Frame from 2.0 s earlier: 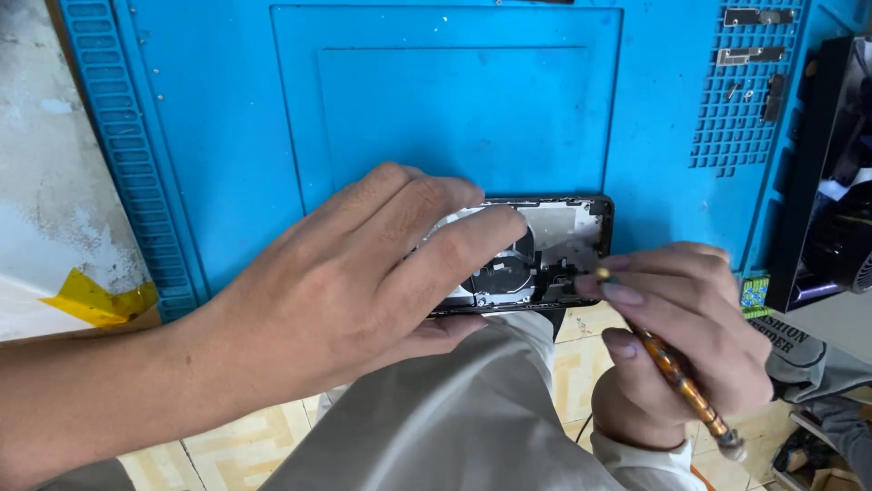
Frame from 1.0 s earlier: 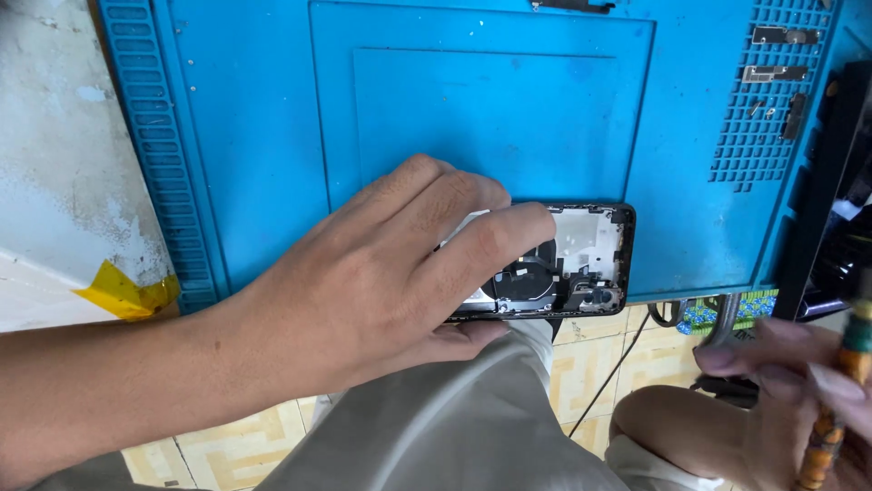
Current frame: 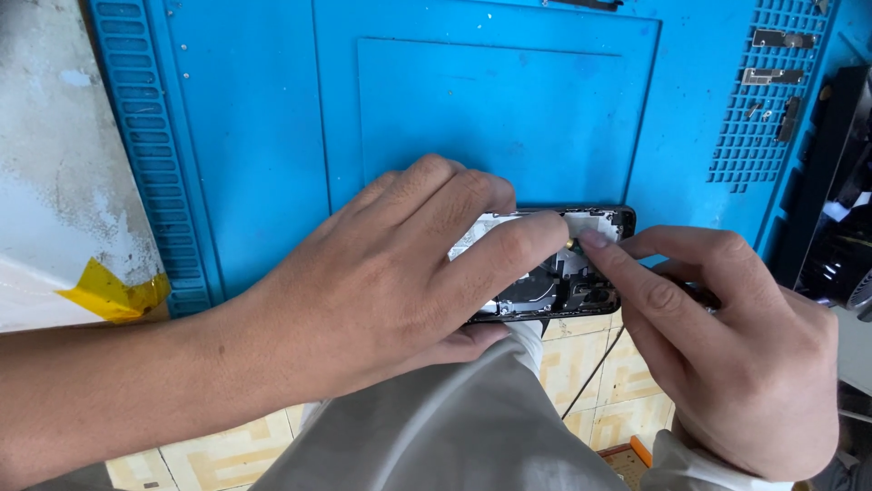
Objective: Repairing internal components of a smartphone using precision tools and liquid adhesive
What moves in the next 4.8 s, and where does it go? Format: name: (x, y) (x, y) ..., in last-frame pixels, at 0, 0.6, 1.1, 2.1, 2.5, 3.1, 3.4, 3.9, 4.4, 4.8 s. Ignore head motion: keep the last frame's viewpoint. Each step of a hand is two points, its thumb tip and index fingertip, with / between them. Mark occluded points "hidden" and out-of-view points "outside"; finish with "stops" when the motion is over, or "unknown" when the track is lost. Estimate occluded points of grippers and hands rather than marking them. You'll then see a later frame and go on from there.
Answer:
precision knife with orange patterned handle: (668, 284) (657, 274) (657, 272) (656, 270) (655, 269) stops
right hand: (618, 278)/(600, 236) (614, 274)/(592, 227) (612, 270)/(590, 226) (609, 269)/(586, 227) (607, 275)/(585, 231) (615, 264)/(583, 227) (615, 265)/(582, 228) (621, 257)/(580, 225) (614, 255)/(579, 223) (612, 255)/(579, 225)

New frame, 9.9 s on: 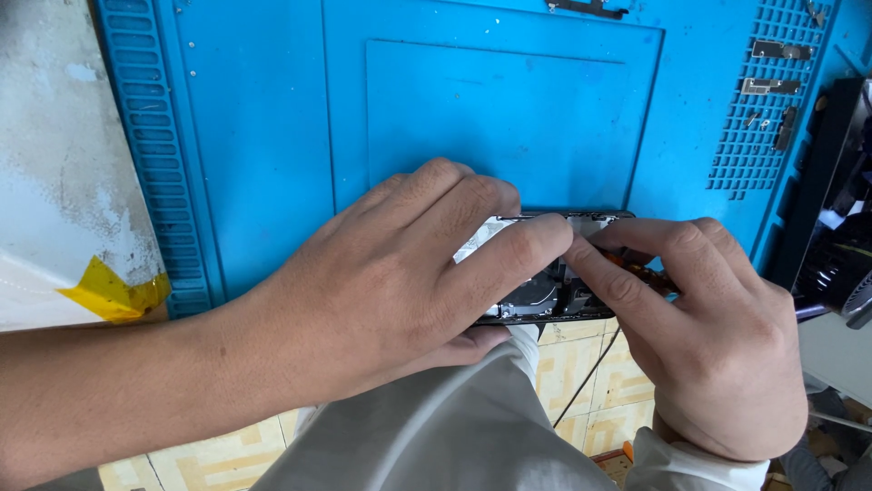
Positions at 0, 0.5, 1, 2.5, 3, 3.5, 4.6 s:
right hand: (616, 247)/(572, 232) (611, 256)/(573, 228) (613, 267)/(580, 232) (618, 258)/(572, 229) (609, 261)/(573, 231) (607, 269)/(573, 231) (615, 253)/(569, 230)

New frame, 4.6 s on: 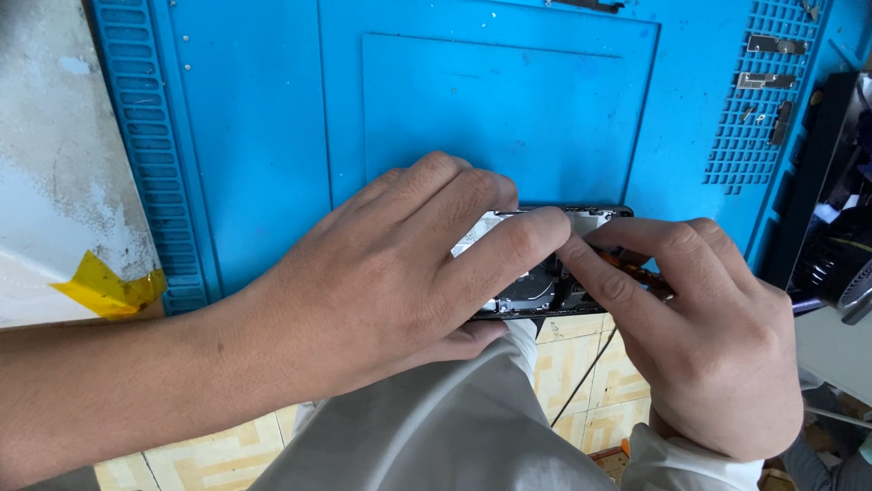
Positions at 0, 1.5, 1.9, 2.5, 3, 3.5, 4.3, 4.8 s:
opened smartphone housing: (515, 263) (537, 275) (533, 277) (528, 282) (525, 269) (527, 281) (513, 276) (522, 273)
precision knife with orange patterned handle: (639, 274) (710, 315) outside outside hidden (754, 425) (682, 361) outside
small needle-tip squeeze bottle of yellow liquid: hidden hidden hidden hidden hidden (672, 359) (604, 293) outside
left hand: (490, 322)/(547, 227) (507, 335)/(549, 237) (493, 337)/(533, 236) (492, 340)/(537, 235) (476, 326)/(516, 211) (509, 340)/(553, 237) (491, 323)/(561, 234) (490, 334)/(552, 231)
right hand: (612, 249)/(566, 227) (703, 335)/(694, 271) outside outside unknown

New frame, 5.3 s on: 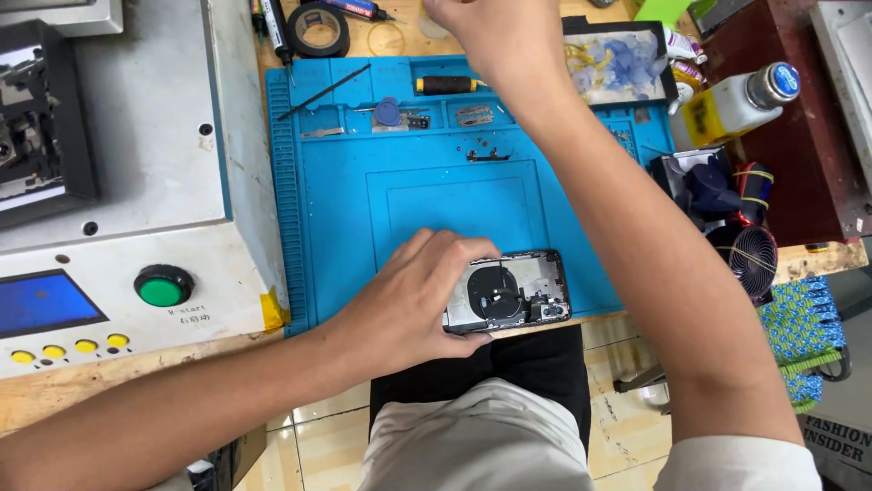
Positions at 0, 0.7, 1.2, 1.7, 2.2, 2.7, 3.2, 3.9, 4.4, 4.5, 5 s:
precision knife with orange patterned handle: hidden hidden (585, 317) (568, 290) stops
small needle-tip squeeze bottle of yellow liquid: (535, 113) (441, 33) hidden hidden hidden hidden hidden hidden hidden hidden hidden

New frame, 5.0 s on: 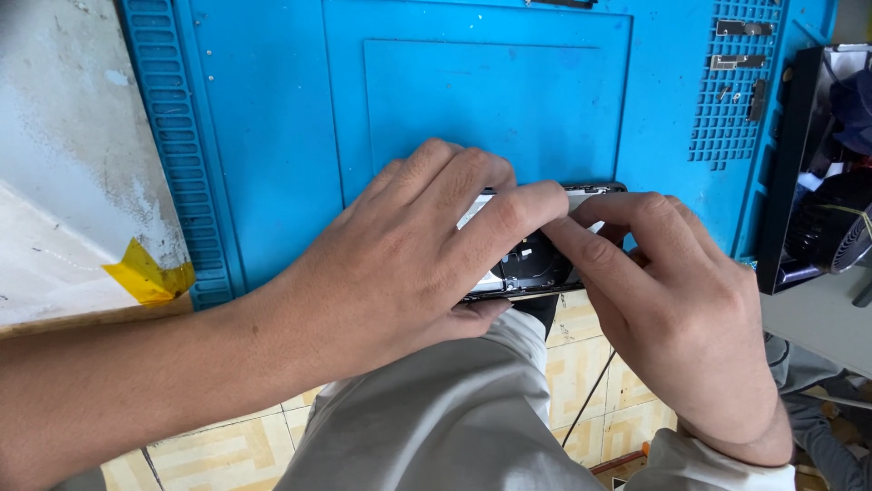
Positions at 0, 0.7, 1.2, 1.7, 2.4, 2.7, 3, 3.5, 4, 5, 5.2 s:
opened smartphone housing: (522, 243) (531, 238) (531, 237) (530, 238) (531, 239) (531, 241) (530, 245) (529, 247) (532, 247) (524, 250) (516, 260)
precision knife with orange patterned handle: (628, 251) (724, 282) (678, 252) (674, 249) (674, 247) (670, 248) (717, 266) (703, 264) (697, 265) (729, 292) (751, 342)
left hand: (500, 300)/(554, 197) (502, 296)/(544, 203) (518, 293)/(544, 201) (514, 293)/(543, 203) (514, 295)/(547, 204) (517, 294)/(544, 207) (504, 307)/(539, 211) (501, 311)/(537, 213) (504, 308)/(539, 213) (489, 315)/(536, 217) (471, 327)/(528, 240)
right hand: (584, 238)/(554, 213) (715, 272)/(714, 251) (655, 216)/(620, 198) (646, 216)/(610, 192) (634, 220)/(607, 194) (633, 226)/(607, 198) (687, 245)/(658, 214) (674, 238)/(645, 207) (678, 235)/(644, 204) (720, 297)/(705, 279) (751, 352)/(750, 367)

